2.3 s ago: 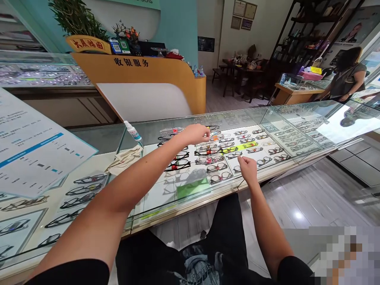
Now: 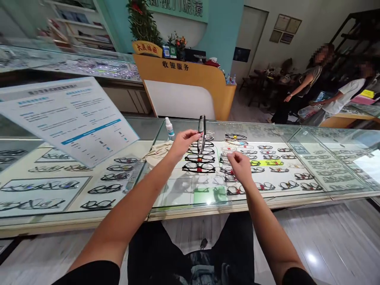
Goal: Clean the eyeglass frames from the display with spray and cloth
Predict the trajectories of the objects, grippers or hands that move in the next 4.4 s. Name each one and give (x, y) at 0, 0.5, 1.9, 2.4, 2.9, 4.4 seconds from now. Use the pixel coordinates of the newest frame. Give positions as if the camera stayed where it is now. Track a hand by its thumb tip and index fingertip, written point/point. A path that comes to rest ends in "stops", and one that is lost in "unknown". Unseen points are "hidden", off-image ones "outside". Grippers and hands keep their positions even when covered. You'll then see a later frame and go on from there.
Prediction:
black and clear eyeglasses: (201, 135) (192, 134) (202, 140) (203, 137) (197, 126) (206, 132)
left hand: (203, 135)/(199, 135) (193, 138)/(191, 138) (201, 145)/(199, 144) (198, 142)/(196, 143) (187, 133)/(184, 134) (186, 136)/(186, 132)
right hand: (228, 154)/(233, 162) (194, 140)/(197, 145) (202, 135)/(205, 138) (207, 136)/(206, 130) (211, 139)/(213, 134) (197, 144)/(196, 137)

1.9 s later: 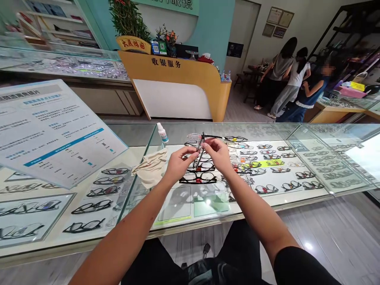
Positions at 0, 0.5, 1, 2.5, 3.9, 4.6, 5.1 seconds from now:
black and clear eyeglasses: (201, 148) (203, 144) (195, 132) (205, 138) (200, 142) (190, 156) (203, 145)
small white spray bottle: (163, 134) (163, 134) (163, 134) (163, 134) (165, 153) (177, 156) (181, 158)
left hand: (201, 154)/(198, 152) (197, 151)/(195, 151) (184, 141)/(180, 142) (183, 145)/(182, 139) (147, 131)/(167, 159) (181, 143)/(181, 158) (192, 152)/(183, 162)
right hand: (202, 143)/(204, 145) (206, 144)/(205, 136) (211, 146)/(213, 140) (196, 153)/(194, 144) (196, 154)/(190, 152) (189, 163)/(182, 167) (201, 146)/(192, 148)

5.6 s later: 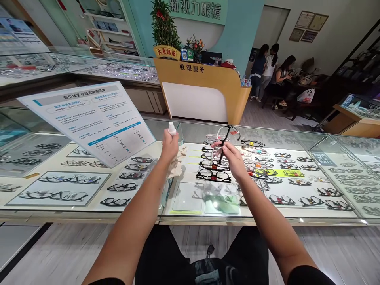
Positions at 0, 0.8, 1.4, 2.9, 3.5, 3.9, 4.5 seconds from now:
black and clear eyeglasses: (224, 143) (222, 144) (222, 144) (217, 148) (226, 145) (225, 145) (224, 148)
small white spray bottle: (172, 131) (160, 135) stops
beige cleaning cloth: (178, 162) (178, 162) (177, 167) (199, 159) (206, 159) (204, 162) (203, 162)
left hand: (178, 133)/(176, 133) (167, 138)/(156, 130) (186, 149)/(185, 147) (209, 144)/(204, 145) (211, 149)/(210, 148) (210, 144)/(208, 146) (206, 141)/(204, 148)
right hand: (222, 145)/(213, 146) (221, 146)/(214, 148) (220, 147)/(213, 149) (216, 153)/(207, 155) (227, 148)/(218, 149) (227, 149)/(217, 151) (224, 155)/(212, 155)

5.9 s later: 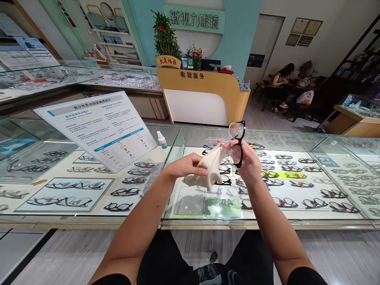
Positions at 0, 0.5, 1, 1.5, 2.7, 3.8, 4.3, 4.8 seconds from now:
black and clear eyeglasses: (237, 142) (238, 142) (230, 144) (223, 149) (227, 147) (212, 154) (212, 159) (217, 142)
beige cleaning cloth: (207, 169) (208, 165) (197, 167) (200, 164) (204, 161) (205, 146) (207, 150) (208, 142)
left hand: (210, 174)/(206, 177) (209, 172)/(208, 168) (201, 148)/(195, 157) (204, 149)/(201, 158) (204, 145)/(197, 151) (206, 145)/(208, 154) (214, 159)/(208, 156) (218, 146)/(212, 140)
right hand: (241, 144)/(231, 144) (241, 141)/(230, 142) (233, 144)/(223, 147) (224, 153)/(214, 155) (229, 148)/(219, 151) (209, 156)/(207, 166) (209, 160)/(202, 170) (213, 144)/(210, 158)

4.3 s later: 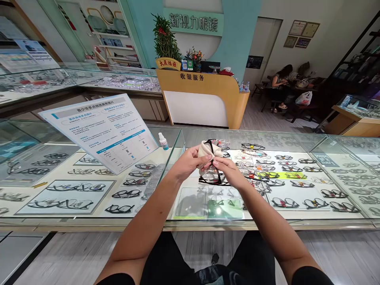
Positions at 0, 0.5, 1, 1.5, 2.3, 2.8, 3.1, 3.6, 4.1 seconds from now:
black and clear eyeglasses: (214, 160) (219, 143) (221, 125) (225, 128) (225, 127) (224, 129) (224, 128) (227, 129) (226, 130)
beige cleaning cloth: (209, 150) (211, 143) (210, 127) (214, 130) (215, 129) (211, 132) (211, 132) (214, 134) (213, 137)
left hand: (216, 160)/(209, 157) (220, 147)/(214, 141) (223, 124)/(215, 125) (227, 131)/(218, 127) (229, 128)/(217, 126) (228, 130)/(213, 128) (227, 119)/(213, 130) (221, 124)/(215, 132) (226, 134)/(219, 128)
right hand: (211, 161)/(204, 171) (216, 145)/(212, 159) (220, 125)/(216, 141) (223, 128)/(219, 145) (222, 123)/(220, 140) (221, 126)/(219, 143) (220, 127)/(218, 145) (224, 125)/(223, 141) (224, 125)/(223, 141)

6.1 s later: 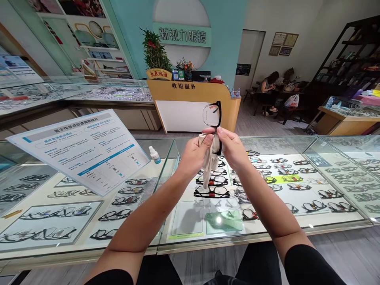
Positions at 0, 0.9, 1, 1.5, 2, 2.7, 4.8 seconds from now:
black and clear eyeglasses: (214, 127) (215, 128) (218, 126) (216, 129) (220, 131) (243, 117) (212, 131)
beige cleaning cloth: (210, 158) (212, 151) (213, 150) (209, 152) (210, 145) (184, 148) (164, 143)
left hand: (218, 135)/(212, 145) (231, 152)/(215, 151) (232, 152)/(217, 147) (212, 136)/(212, 144) (226, 144)/(217, 137) (189, 117)/(190, 132) (197, 142)/(181, 112)
right hand: (216, 127)/(202, 133) (220, 125)/(208, 135) (221, 124)/(210, 132) (217, 127)/(205, 136) (222, 128)/(208, 135) (249, 112)/(235, 117) unknown

